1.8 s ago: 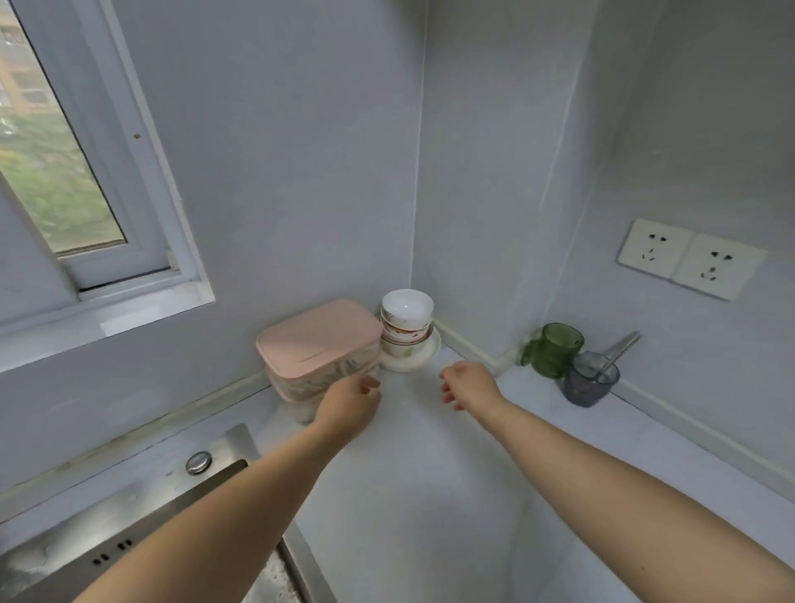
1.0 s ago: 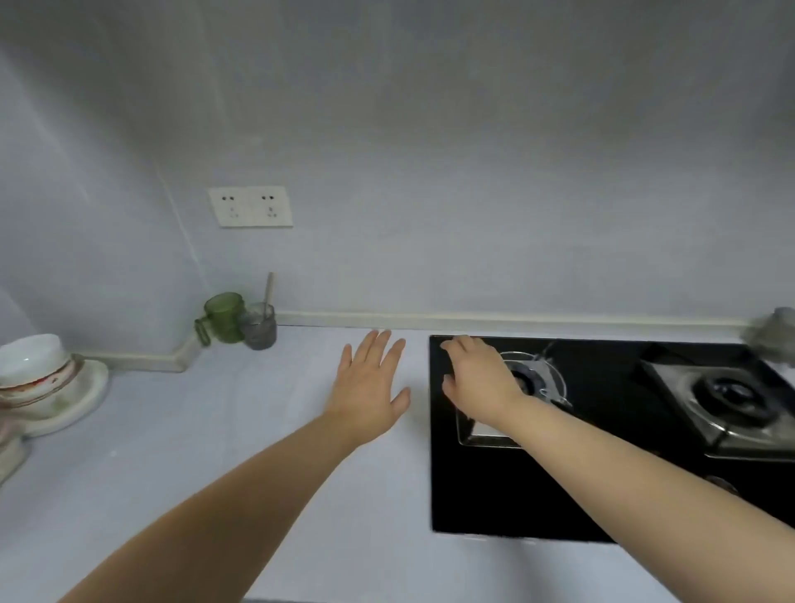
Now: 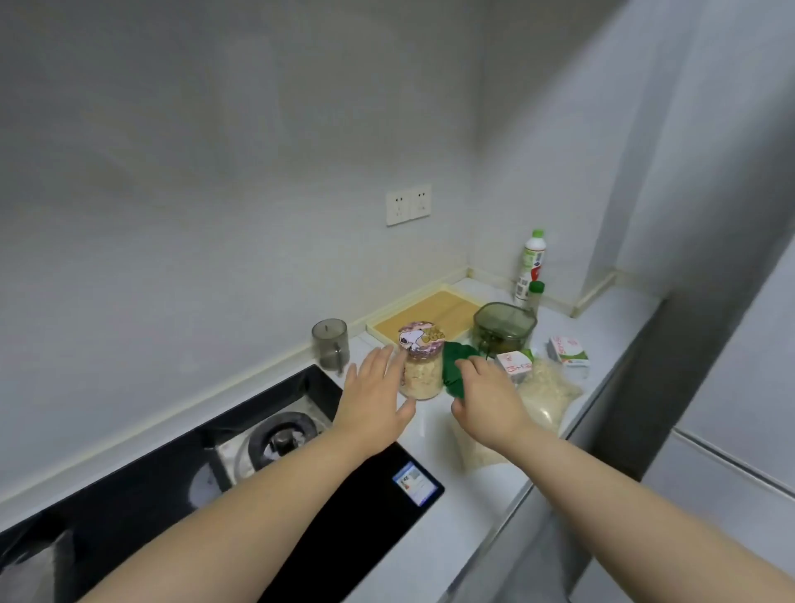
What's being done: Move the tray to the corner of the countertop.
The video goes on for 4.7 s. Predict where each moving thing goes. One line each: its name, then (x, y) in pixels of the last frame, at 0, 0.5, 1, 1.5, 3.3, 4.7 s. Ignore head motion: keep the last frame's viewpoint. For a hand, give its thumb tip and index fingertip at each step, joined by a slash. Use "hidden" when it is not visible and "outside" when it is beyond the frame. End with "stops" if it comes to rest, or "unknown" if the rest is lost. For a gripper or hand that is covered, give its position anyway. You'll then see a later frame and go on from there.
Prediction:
cream-rimmed wooden tray: (429, 317) (429, 317) (429, 317) (433, 328) (438, 285) (151, 485)
left hand: (413, 391)/(402, 343) (458, 320)/(450, 297) (439, 299)/(425, 295) (413, 324)/(401, 335) (414, 289)/(408, 290) outside
right hand: (456, 394)/(455, 363) (500, 319)/(497, 300) (468, 297)/(462, 286) (475, 289)/(481, 288) (493, 256)/(502, 266) (196, 480)/(198, 467)

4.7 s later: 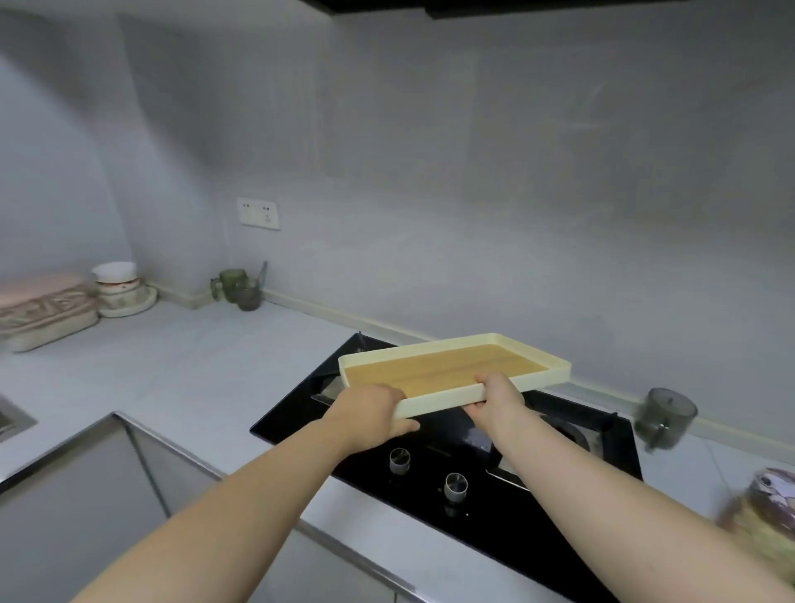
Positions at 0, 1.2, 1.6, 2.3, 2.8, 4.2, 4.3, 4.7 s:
cream-rimmed wooden tray: (450, 372) (163, 310) (105, 305) (73, 305) (79, 312) (83, 324) (84, 324) (64, 324)
left hand: (413, 417)/(398, 410) (118, 343)/(119, 337) (65, 332)/(67, 328) (45, 346)/(43, 346) (64, 357)/(62, 360) (26, 361)/(27, 357) (27, 362)/(27, 358) (53, 337)/(56, 332)
right hand: (470, 380)/(474, 378) (213, 318)/(210, 317) (161, 316)/(154, 317) (131, 318)/(132, 322) (142, 326)/(139, 328) (131, 339)/(151, 340) (133, 340)/(152, 341) (134, 332)/(155, 335)

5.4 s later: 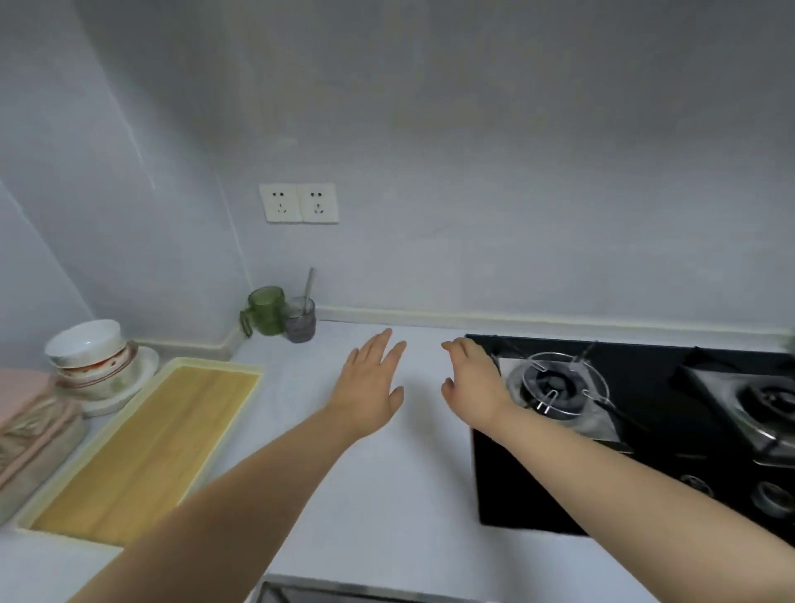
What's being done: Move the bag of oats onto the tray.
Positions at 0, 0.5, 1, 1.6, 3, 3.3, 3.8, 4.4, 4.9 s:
left hand: (404, 379)/(401, 332) outside outside outside outside outside outside outside outside
right hand: (449, 379)/(445, 342) outside outside outside outside outside outside outside outside

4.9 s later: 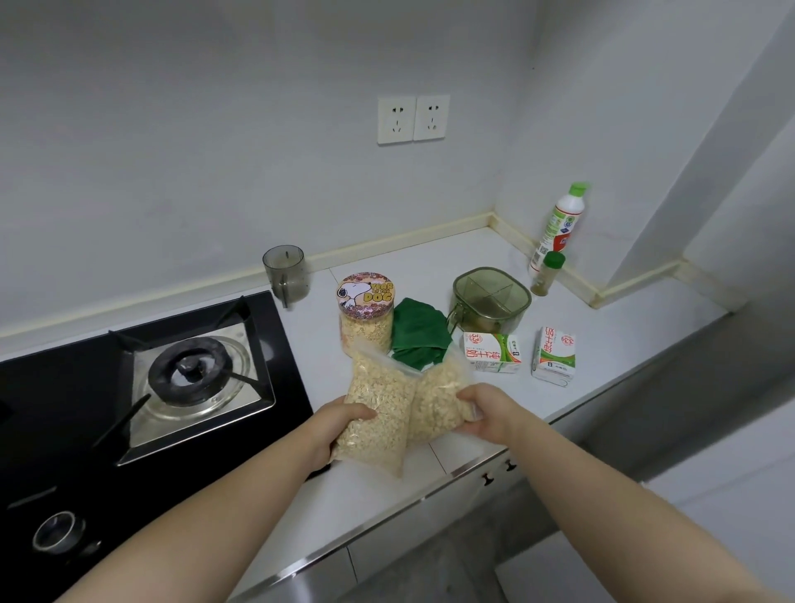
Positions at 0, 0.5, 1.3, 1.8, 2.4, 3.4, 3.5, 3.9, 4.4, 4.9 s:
clear zip bag of oats: (378, 410) (362, 417) (372, 412) (395, 400) (323, 439) outside outside hidden hidden hidden
clear zip bag of oats: (441, 398) (436, 386) (454, 399) (466, 387) (391, 406) outside outside outside outside hidden
left hand: (377, 417)/(380, 403) (362, 422)/(363, 411) (368, 409)/(374, 397) (390, 398)/(394, 380) (328, 436)/(319, 419) outside unknown
right hand: (455, 401)/(451, 394) (451, 377)/(458, 397) (442, 408)/(453, 403) (468, 399)/(463, 385) (382, 407)/(375, 402) outside outside outside unknown

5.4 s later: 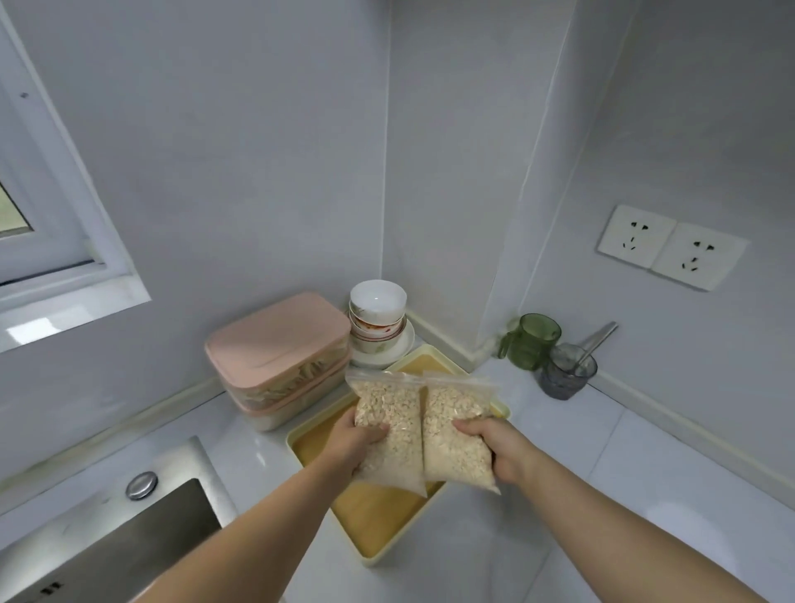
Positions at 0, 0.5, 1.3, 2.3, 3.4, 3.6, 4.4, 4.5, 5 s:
clear zip bag of oats: (389, 431) (391, 399) (410, 394) (426, 351) stops
clear zip bag of oats: (458, 431) (449, 353) (456, 346) stops
green translucent mug: (532, 341) (532, 341) (532, 341) (532, 341) (528, 338) (521, 340) (520, 351) (513, 349) (465, 363)
gray glass cup with spoon: (566, 372) (566, 372) (566, 372) (566, 372) (559, 364) (559, 366) (554, 375) (549, 374) (515, 375)
left hand: (390, 427)/(379, 408) (390, 390)/(379, 380) (409, 398)/(401, 374) (423, 394)/(419, 375) (518, 348)/(519, 346) (534, 360)/(535, 365) (514, 362)/(517, 370) (505, 359)/(508, 366) (439, 368)/(446, 376)
right hand: (447, 427)/(443, 422) (437, 355)/(440, 350) (423, 376)/(417, 366) (461, 353)/(467, 349) (541, 359)/(582, 351) (538, 362)/(579, 353) (538, 375)/(571, 359) (533, 375)/(565, 358) (496, 385)/(526, 352)

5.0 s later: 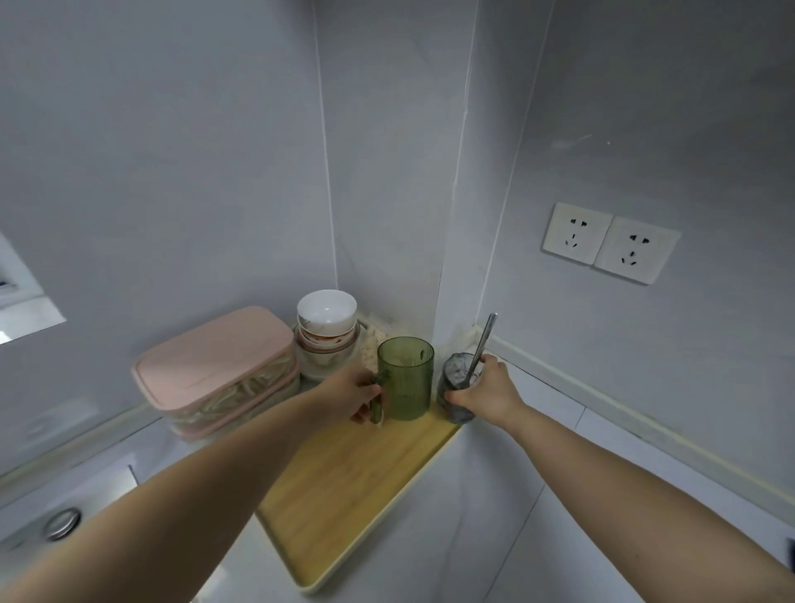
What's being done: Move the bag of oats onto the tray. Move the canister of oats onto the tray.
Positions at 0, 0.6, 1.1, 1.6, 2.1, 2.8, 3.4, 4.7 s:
green translucent mug: (405, 377) (318, 403) (322, 396) (324, 404) (327, 400) (323, 396) (302, 384) hidden
gray glass cup with spoon: (462, 385) (423, 404) (420, 398) (420, 402) (419, 401) (417, 399) (418, 402) hidden
left hand: (375, 384)/(383, 392) (298, 419)/(305, 420) (299, 422)/(308, 418) (282, 407)/(298, 400) (317, 394)/(292, 369) (307, 372)/(313, 361) (363, 398)/(373, 361) unknown
right hand: (438, 397)/(473, 360) (400, 414)/(442, 378) (400, 408)/(441, 374) (400, 412)/(439, 375) (400, 411)/(439, 374) (400, 409)/(437, 372) (426, 411)/(458, 370) unknown

